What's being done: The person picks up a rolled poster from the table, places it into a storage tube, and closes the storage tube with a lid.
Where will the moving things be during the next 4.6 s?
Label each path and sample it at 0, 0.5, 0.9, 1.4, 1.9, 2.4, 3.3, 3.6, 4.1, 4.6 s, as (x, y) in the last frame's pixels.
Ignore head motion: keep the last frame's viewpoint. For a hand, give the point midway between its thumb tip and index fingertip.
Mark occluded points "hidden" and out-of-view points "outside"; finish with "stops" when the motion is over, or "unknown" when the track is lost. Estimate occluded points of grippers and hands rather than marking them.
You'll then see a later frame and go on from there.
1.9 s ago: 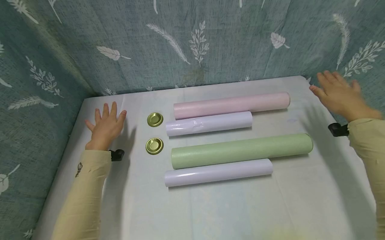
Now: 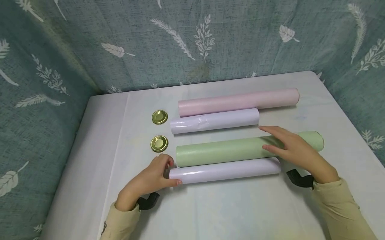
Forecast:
rolled lavender poster: (225, 171) (222, 168) (214, 173) (207, 171) (192, 165) (183, 163) (153, 158) (145, 155) (132, 153) (126, 149)
green storage tube: (250, 149) (249, 146) (248, 143) (248, 143) (250, 139) (250, 136) (252, 135) (254, 135) (256, 134) (257, 136)
left hand: (172, 174) (172, 171) (163, 165) (158, 162) (146, 154) (140, 151) (110, 147) (101, 147) (84, 148) (80, 149)
right hand: (257, 137) (245, 145) (242, 145) (243, 145) (245, 141) (248, 138) (251, 137) stops

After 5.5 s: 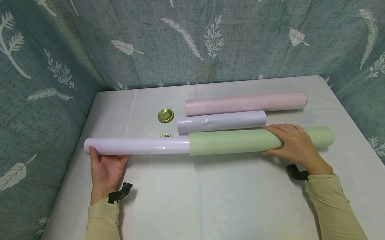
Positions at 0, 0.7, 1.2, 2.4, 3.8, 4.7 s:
rolled lavender poster: (140, 146) (148, 146) (159, 146) (174, 145) (170, 148) (178, 149)
left hand: (94, 143) (105, 141) (112, 140) (126, 142) (144, 147) (161, 151)

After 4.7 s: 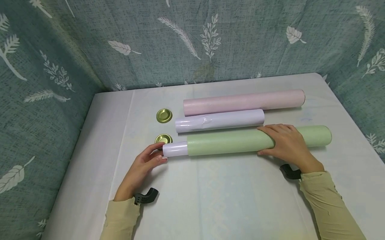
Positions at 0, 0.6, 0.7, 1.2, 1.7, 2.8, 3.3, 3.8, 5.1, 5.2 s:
rolled lavender poster: (176, 149) (180, 148) (181, 149) (183, 148) (185, 148) hidden hidden hidden hidden hidden
left hand: (159, 151) (165, 151) (167, 151) (170, 150) (175, 149) (181, 149) (156, 138) (159, 138) (163, 143) (163, 143)

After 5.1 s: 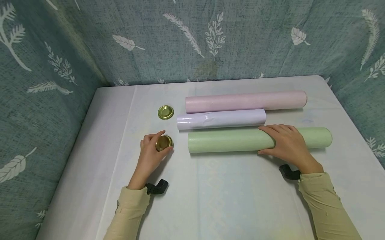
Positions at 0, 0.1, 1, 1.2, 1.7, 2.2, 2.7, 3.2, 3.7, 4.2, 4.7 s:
gold metal lid: (164, 143) (163, 142) (165, 140) (165, 139) (169, 139) (172, 141) (180, 144) stops
left hand: (164, 139) (164, 139) (162, 142) (161, 143) (165, 143) (170, 139) (177, 142) (179, 143) stops

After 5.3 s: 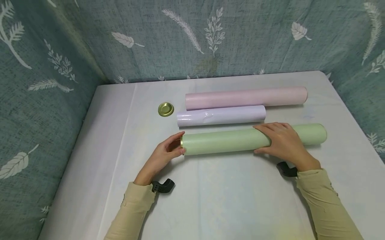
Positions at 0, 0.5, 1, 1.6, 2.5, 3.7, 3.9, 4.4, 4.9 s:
rolled lavender poster: (221, 116) (221, 116) (221, 116) (221, 116) (221, 116) (222, 119) (223, 120) (220, 120) (209, 116)
pink storage tube: (246, 98) (246, 98) (246, 98) (246, 98) (246, 98) (246, 99) (247, 99) (248, 98) (259, 97)
left hand: (180, 141) (178, 141) (175, 137) (170, 112) (167, 107) (181, 118) (181, 119) (179, 123) (167, 112)
right hand: (249, 140) (253, 133) (260, 128) (270, 114) (247, 97) (227, 96) (226, 99) (229, 99) (245, 98)

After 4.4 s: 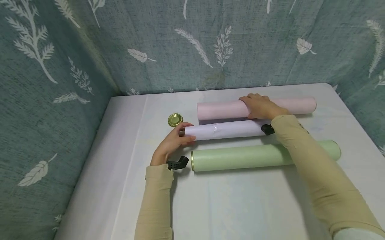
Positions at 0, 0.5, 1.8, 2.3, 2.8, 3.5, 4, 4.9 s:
rolled lavender poster: (229, 130) (218, 126) (176, 126) (165, 125) (166, 126) (165, 127) (158, 125) (151, 122)
pink storage tube: (256, 109) (267, 107) (266, 129) (269, 123) stops
left hand: (189, 132) (178, 122) (142, 118) (134, 119) (137, 120) (140, 122) (141, 124) (128, 120)
right hand: (237, 109) (254, 108) (252, 129) (253, 124) stops

